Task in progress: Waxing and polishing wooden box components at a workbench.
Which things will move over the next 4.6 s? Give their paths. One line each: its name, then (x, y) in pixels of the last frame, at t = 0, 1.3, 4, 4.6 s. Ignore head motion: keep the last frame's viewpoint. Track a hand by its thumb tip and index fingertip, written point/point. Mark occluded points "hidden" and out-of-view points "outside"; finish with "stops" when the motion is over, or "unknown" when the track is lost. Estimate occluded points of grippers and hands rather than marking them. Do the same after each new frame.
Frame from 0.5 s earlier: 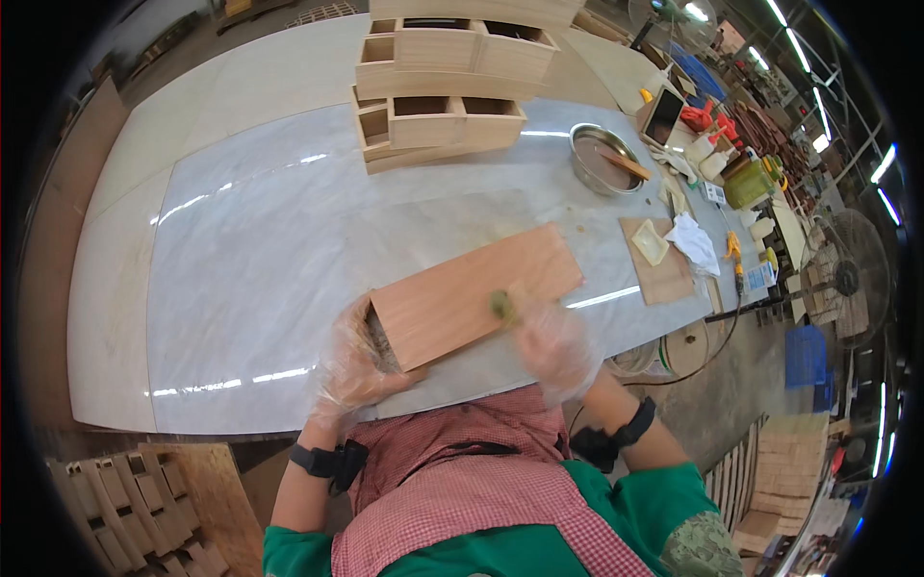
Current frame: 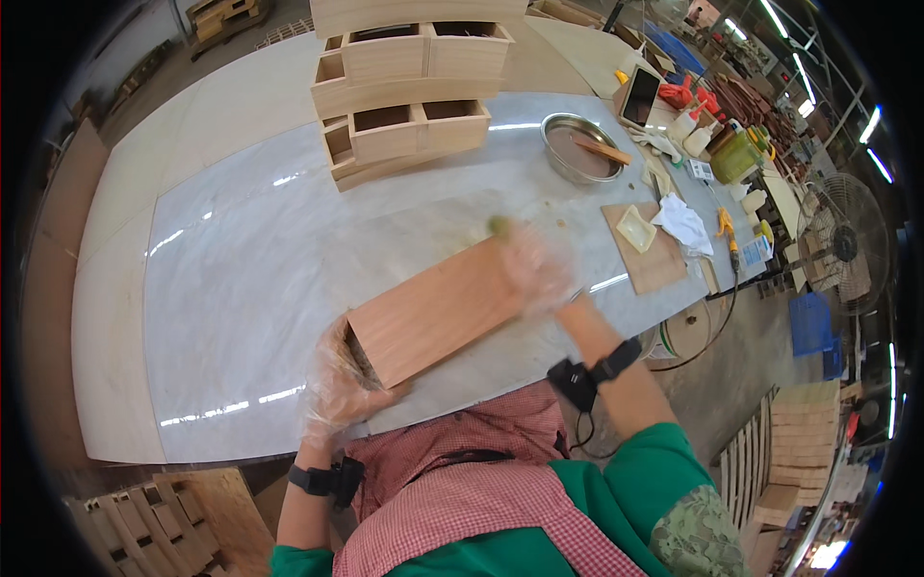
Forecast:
green-yellow waxing cloth: (500, 229) (441, 284) hidden (462, 274)
right hand: (509, 257)/(513, 241) (465, 315)/(456, 291) unknown

